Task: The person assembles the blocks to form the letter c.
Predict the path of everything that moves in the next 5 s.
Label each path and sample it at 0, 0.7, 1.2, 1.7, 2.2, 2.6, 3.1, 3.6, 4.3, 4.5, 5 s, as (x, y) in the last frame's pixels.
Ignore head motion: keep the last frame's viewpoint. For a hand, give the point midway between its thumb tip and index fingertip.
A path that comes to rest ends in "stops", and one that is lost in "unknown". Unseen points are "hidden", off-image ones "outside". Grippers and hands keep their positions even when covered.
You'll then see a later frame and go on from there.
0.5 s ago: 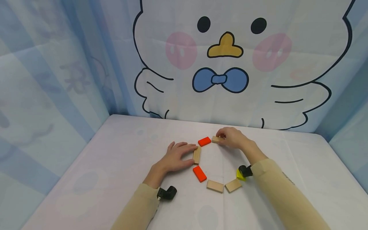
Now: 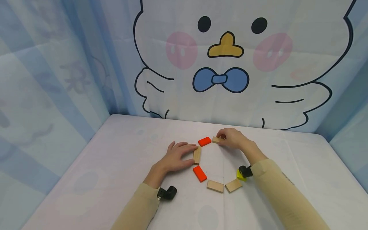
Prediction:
yellow rectangular block: hidden (250, 154) (250, 154) (250, 154) (250, 152) (250, 152) (249, 152) (243, 150) (233, 148) stops
right hand: (218, 141) (220, 139) (232, 139) (242, 143) (247, 149) (247, 150) (247, 150) (241, 147) (232, 145) stops

